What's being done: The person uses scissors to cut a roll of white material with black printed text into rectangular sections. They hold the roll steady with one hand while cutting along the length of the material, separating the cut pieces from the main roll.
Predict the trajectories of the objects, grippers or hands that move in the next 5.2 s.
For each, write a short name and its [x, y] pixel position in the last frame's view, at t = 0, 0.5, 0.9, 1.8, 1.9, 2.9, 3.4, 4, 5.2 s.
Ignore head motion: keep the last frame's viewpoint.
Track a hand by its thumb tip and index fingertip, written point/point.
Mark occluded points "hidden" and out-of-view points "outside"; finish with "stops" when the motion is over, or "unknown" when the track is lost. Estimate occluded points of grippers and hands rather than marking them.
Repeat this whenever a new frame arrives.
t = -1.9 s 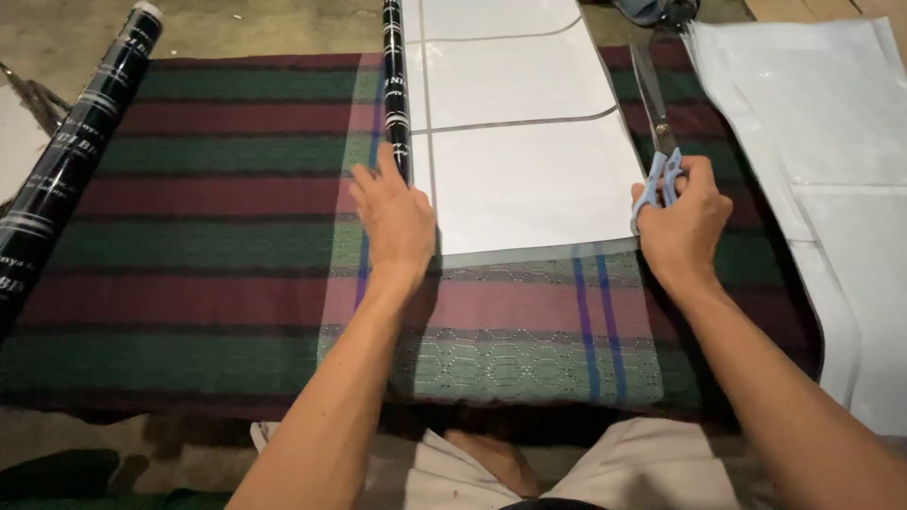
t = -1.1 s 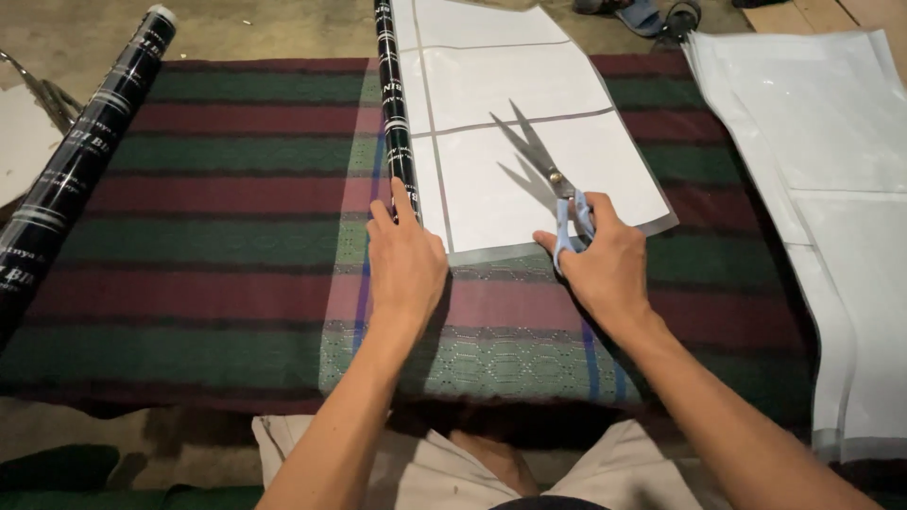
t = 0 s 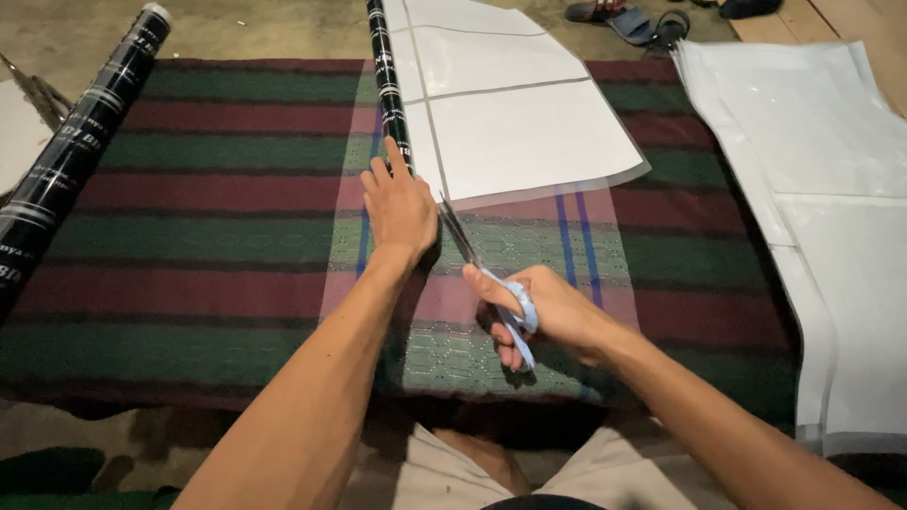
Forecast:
scissors with light blue handles: [479, 269] [473, 273] [467, 262] [461, 255] [462, 255] [457, 238] [454, 236] [452, 229] [448, 192]
right hand: [467, 275]/[477, 326] [454, 274]/[467, 334] [436, 259]/[456, 314] [430, 265]/[456, 315] [431, 266]/[458, 312] [435, 243]/[448, 289] [433, 245]/[449, 284] [430, 235]/[447, 273] [426, 200]/[447, 229]

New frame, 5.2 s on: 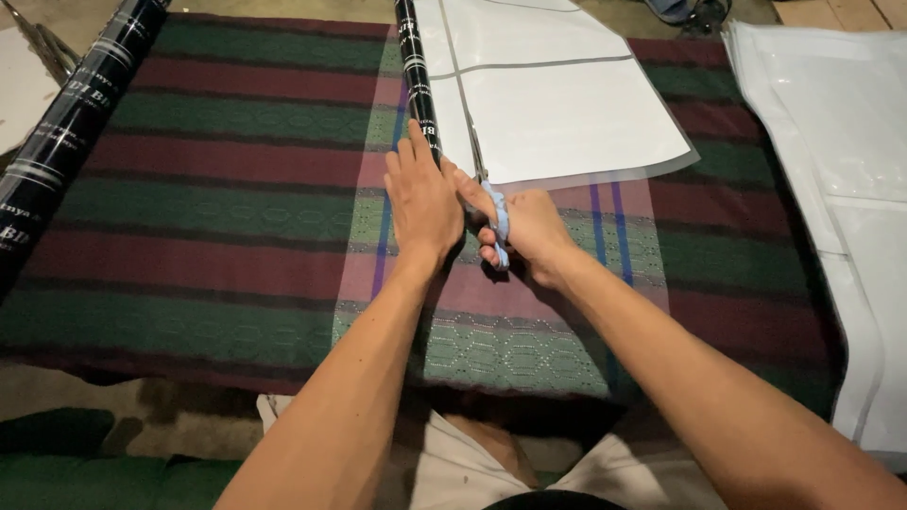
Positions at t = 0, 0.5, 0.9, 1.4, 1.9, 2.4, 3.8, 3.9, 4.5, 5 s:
left hand: [442, 161]/[412, 125] [438, 160]/[412, 125] [440, 162]/[411, 126] [442, 164]/[414, 128] [450, 204]/[419, 164] [438, 165]/[413, 155] [446, 173]/[412, 134] stops
right hand: [461, 183]/[479, 214] [461, 181]/[475, 213] [455, 168]/[471, 202] [458, 160]/[478, 201] [462, 175]/[481, 231] [467, 186]/[486, 232] [465, 177]/[480, 219] [462, 184]/[479, 223] [465, 171]/[484, 216] [463, 163]/[478, 213]

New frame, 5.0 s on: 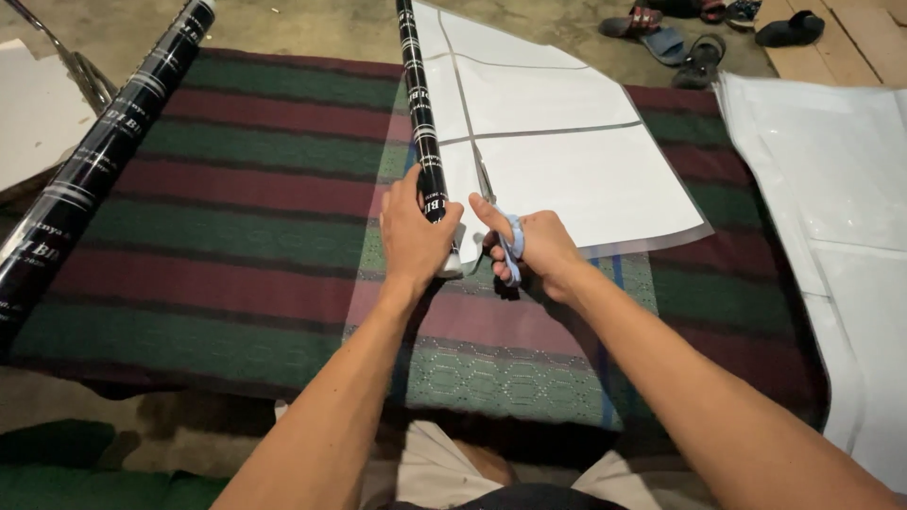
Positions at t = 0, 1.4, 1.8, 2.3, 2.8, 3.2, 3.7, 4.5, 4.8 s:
scissors with light blue handles: [492, 200] [486, 178] [481, 179] [479, 164] [483, 175] [501, 237] [491, 212] [489, 208] [491, 200]
black printed roll with white-backed unrolled sheet: [421, 116] [420, 119] [416, 120] [418, 118] [418, 120] [432, 166] [422, 167] stops
left hand: [455, 208]/[420, 170] [454, 207]/[420, 169] [452, 208]/[419, 171] [452, 209]/[420, 170] [461, 217]/[439, 191] [452, 281]/[422, 227] [436, 201]/[401, 170] [437, 206]/[412, 170] [440, 206]/[413, 169]
right hand: [471, 200]/[483, 246] [463, 170]/[478, 215] [453, 173]/[479, 216] [448, 156]/[471, 201] [464, 170]/[478, 211] [480, 245]/[497, 289] [467, 216]/[487, 264] [465, 216]/[489, 260] [463, 211]/[485, 253]

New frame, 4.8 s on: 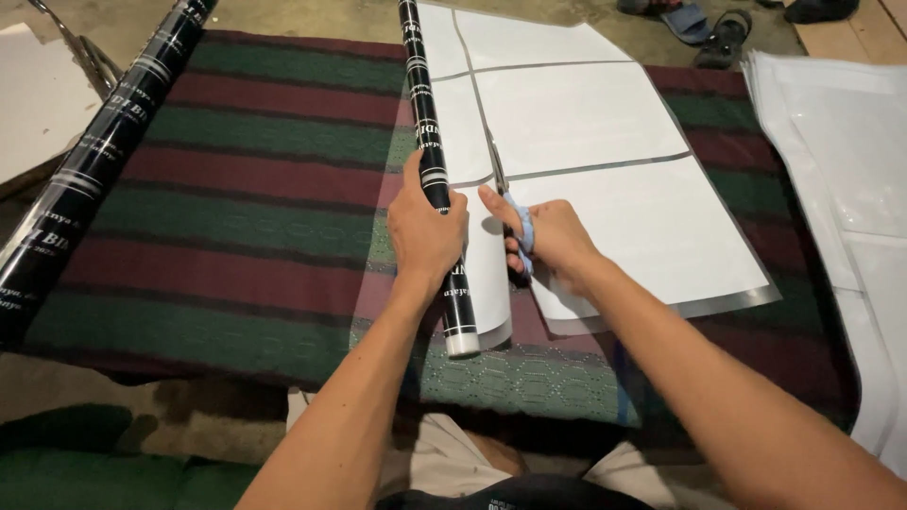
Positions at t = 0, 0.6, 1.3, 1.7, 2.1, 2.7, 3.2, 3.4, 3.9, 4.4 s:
scissors with light blue handles: [505, 188] [499, 177] [495, 159] [498, 160] [491, 143] [488, 134] [486, 129] [487, 130] [506, 193] [574, 122]
black printed roll with white-backed unrolled sheet: [431, 153] [429, 155] [430, 154] [430, 155] [427, 155] [428, 155] [428, 155] [427, 155] [434, 186] [439, 175]
left hand: [452, 194]/[424, 156] [451, 196]/[423, 157] [452, 198]/[425, 158] [451, 196]/[424, 157] [449, 195]/[423, 156] [449, 194]/[421, 157] [449, 193]/[421, 154] [449, 195]/[421, 156] [454, 240]/[429, 188] [463, 213]/[427, 179]
right hand: [475, 200]/[498, 244] [476, 178]/[497, 223] [465, 152]/[492, 202] [473, 151]/[492, 199] [466, 135]/[485, 184] [463, 125]/[483, 174] [458, 122]/[480, 168] [465, 125]/[484, 171] [481, 193]/[502, 239] [535, 185]/[596, 159]

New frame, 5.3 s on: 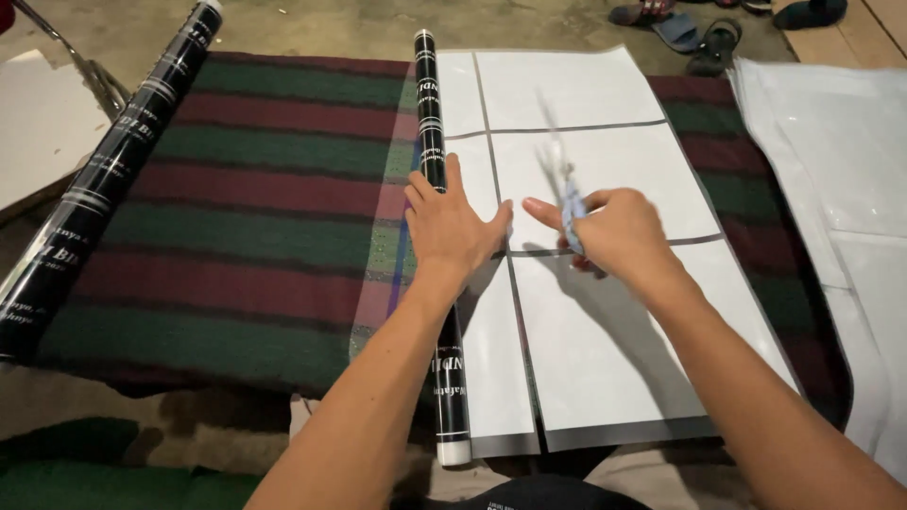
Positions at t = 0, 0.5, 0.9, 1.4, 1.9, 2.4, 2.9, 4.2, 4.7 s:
scissors with light blue handles: [565, 181] [524, 218] [502, 192] [496, 182] [493, 167] [492, 163] [491, 146] [580, 181] [594, 212]
black printed roll with white-backed unrolled sheet: [438, 210] [438, 207] [437, 207] [435, 207] [434, 207] [435, 207] [434, 206] [441, 234] [448, 263]
left hand: [509, 208]/[448, 159] [490, 207]/[459, 205] [491, 205]/[458, 205] [484, 211]/[456, 205] [479, 204]/[456, 206] [476, 206]/[458, 211] [472, 207]/[457, 217] [484, 224]/[465, 239] [505, 252]/[484, 223]
right hand: [524, 210]/[563, 227] [507, 200]/[518, 260] [480, 185]/[495, 224] [476, 188]/[491, 224] [471, 164]/[489, 206] [464, 162]/[482, 205] [464, 141]/[481, 187] [545, 226]/[610, 215] [562, 262]/[622, 250]

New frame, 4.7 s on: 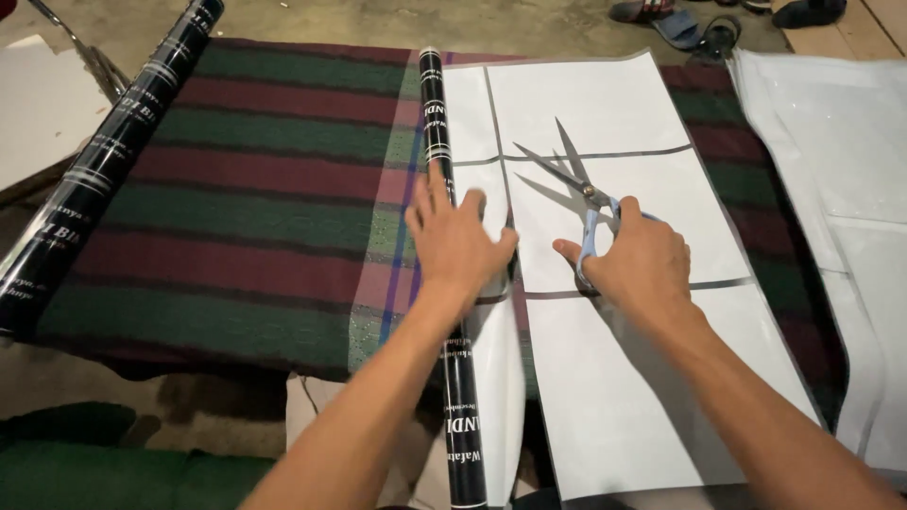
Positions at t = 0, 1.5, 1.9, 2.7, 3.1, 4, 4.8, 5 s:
scissors with light blue handles: [591, 194] [512, 175] [501, 166] [497, 153] [493, 140] [491, 123] [490, 111] [489, 111]
left hand: [503, 233]/[482, 206] [494, 179]/[485, 178] [488, 179]/[477, 113] [491, 182]/[490, 174] [485, 175]/[489, 156] [475, 171]/[478, 151] stops
right hand: [559, 243]/[619, 232] [496, 149]/[505, 211] [484, 145]/[500, 199] [472, 157]/[490, 198] [476, 133]/[491, 179] [474, 117]/[489, 163] [470, 97]/[486, 147] [468, 103]/[488, 151]

